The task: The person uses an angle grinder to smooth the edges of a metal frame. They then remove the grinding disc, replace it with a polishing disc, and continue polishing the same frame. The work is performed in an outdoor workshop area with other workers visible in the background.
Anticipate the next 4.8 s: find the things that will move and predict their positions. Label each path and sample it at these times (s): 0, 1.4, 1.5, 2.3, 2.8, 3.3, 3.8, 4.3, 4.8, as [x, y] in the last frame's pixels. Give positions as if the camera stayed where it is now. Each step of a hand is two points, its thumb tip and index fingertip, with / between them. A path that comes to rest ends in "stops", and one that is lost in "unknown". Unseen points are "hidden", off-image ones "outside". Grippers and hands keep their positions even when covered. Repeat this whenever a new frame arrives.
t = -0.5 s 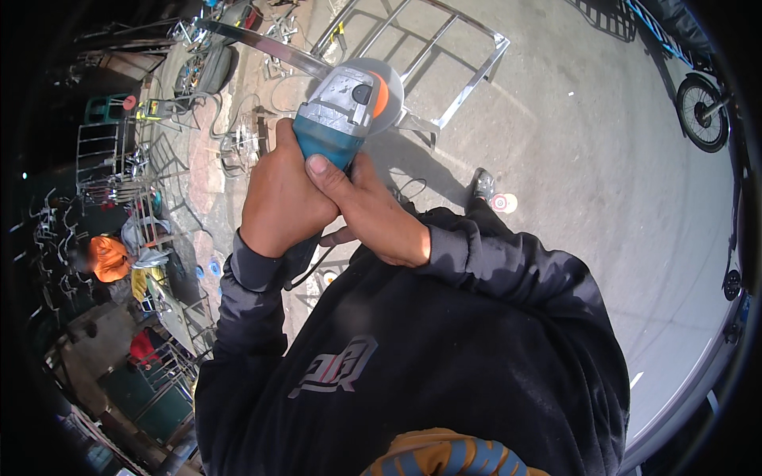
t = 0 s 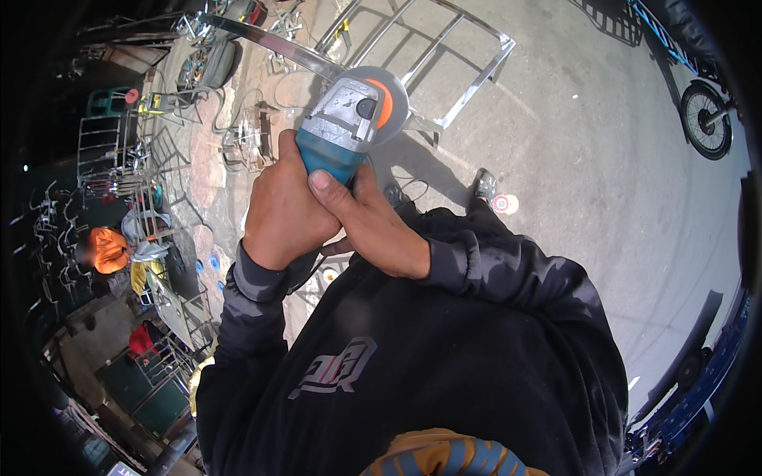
teal angle grinder with grey and orange disc: [335, 139] [329, 147] [324, 144] [327, 140] [304, 109] [284, 113] [331, 264] [520, 291] [549, 210]
left hand: [336, 184]/[300, 144] [334, 191]/[297, 151] [328, 185]/[293, 148] [332, 180]/[292, 142] [318, 142]/[280, 119] [311, 147]/[270, 120] [341, 269]/[328, 244] [535, 271]/[512, 280] [562, 164]/[548, 225]
right hand: [321, 168]/[332, 179] [318, 177]/[328, 184] [310, 175]/[326, 183] [313, 170]/[325, 180] [293, 134]/[308, 143] [281, 165]/[301, 151] [476, 47]/[444, 64] [550, 152]/[526, 171] [606, 170]/[561, 172]

